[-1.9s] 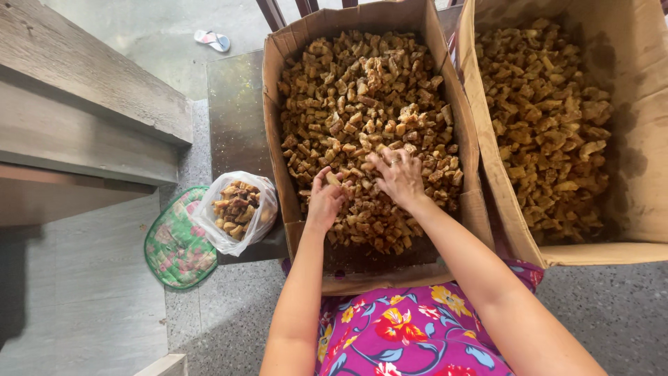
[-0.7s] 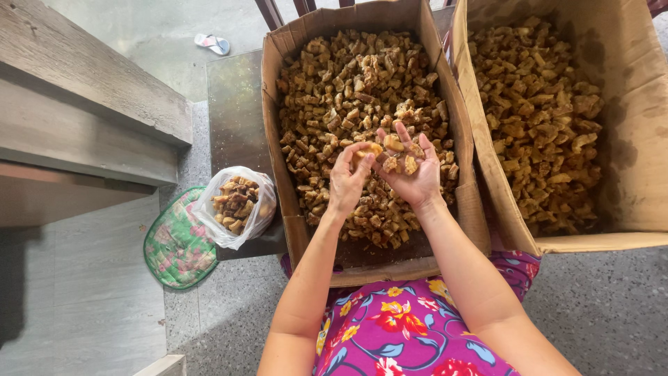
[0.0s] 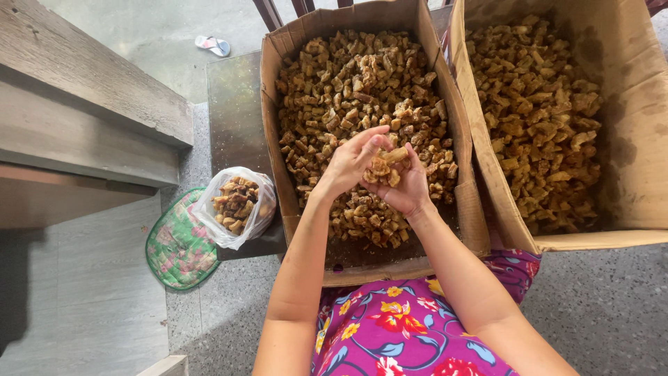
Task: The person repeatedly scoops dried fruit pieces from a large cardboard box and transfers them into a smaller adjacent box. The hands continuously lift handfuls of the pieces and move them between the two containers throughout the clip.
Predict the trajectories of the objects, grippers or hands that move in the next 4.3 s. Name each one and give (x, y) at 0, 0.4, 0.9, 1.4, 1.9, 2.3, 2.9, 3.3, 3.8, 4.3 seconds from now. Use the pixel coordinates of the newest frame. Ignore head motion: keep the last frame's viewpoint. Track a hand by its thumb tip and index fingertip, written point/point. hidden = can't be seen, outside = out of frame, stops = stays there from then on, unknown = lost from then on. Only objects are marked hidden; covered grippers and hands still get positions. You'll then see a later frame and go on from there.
handful of golden-brown dried pieces: (384, 166) (418, 165) (427, 168) (398, 165) (397, 172) (396, 171) (581, 59) hidden hidden hidden
left hand: (378, 139)/(387, 130) (340, 152)/(340, 141) (349, 163)/(358, 151) (385, 161)/(400, 143) (383, 138)/(390, 127) (363, 148)/(363, 131) (317, 181)/(317, 172) (354, 182)/(356, 169) (355, 179)/(356, 162) (370, 169)/(371, 156)
right hand: (410, 146)/(381, 143) (445, 142)/(419, 153) (449, 148)/(430, 145) (429, 146)/(392, 141) (417, 147)/(391, 143) (414, 149)/(394, 153) (631, 26)/(594, 38) (464, 115)/(461, 114) (396, 189)/(395, 175) (420, 150)/(392, 155)

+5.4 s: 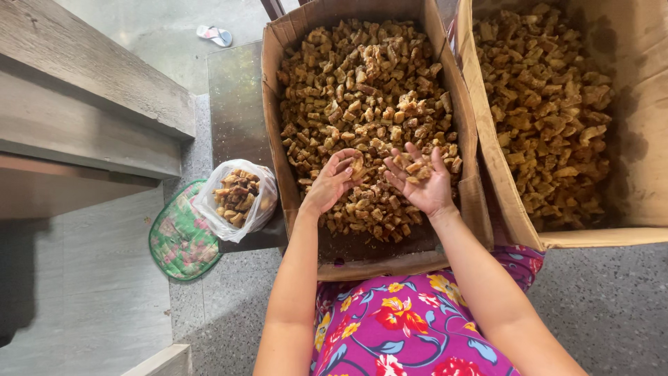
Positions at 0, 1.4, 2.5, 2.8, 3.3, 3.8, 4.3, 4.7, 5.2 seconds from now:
handful of golden-brown dried pieces: (413, 167) (423, 174) (559, 42) hidden hidden hidden hidden hidden hidden
handful of golden-brown dried pieces: hidden hidden hidden hidden hidden (389, 130) (404, 140) (388, 151) (379, 153)
left hand: (352, 167)/(355, 153) (357, 167)/(360, 154) (337, 170)/(338, 160) (336, 171)/(335, 161) (338, 179)/(336, 169) (339, 173)/(338, 164) (390, 170)/(379, 148) (375, 142)/(378, 133) (366, 147)/(369, 141)
right hand: (439, 145)/(409, 144) (448, 154)/(424, 151) (584, 18)/(567, 16) (498, 93)/(512, 72) (403, 165)/(418, 132) (386, 139)/(382, 126) (422, 125)/(400, 116) (400, 135)/(382, 126) (377, 149)/(372, 140)

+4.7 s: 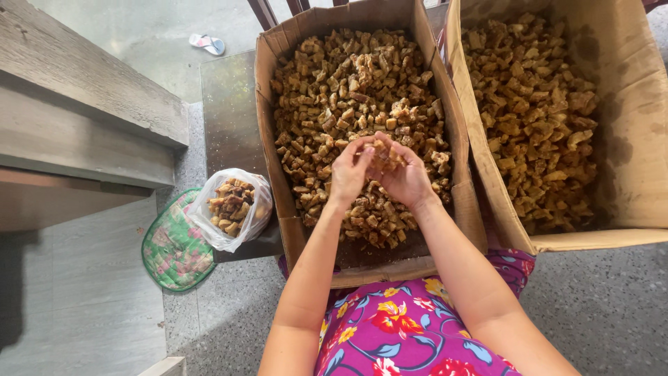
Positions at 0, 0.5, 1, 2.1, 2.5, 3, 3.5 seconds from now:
handful of golden-brown dried pieces: (383, 158) (374, 160) (381, 164) (375, 177) (384, 171) (390, 175) hidden
left hand: (370, 150)/(373, 140) (362, 154)/(364, 148) (362, 160)/(361, 146) (359, 163)/(363, 156) (370, 166)/(380, 147) (346, 162)/(352, 148) (326, 161)/(326, 148)
right hand: (394, 142)/(377, 133) (373, 156)/(367, 147) (386, 154)/(377, 149) (383, 164)/(371, 162) (421, 147)/(380, 148) (401, 148)/(386, 155) (563, 76)/(593, 49)

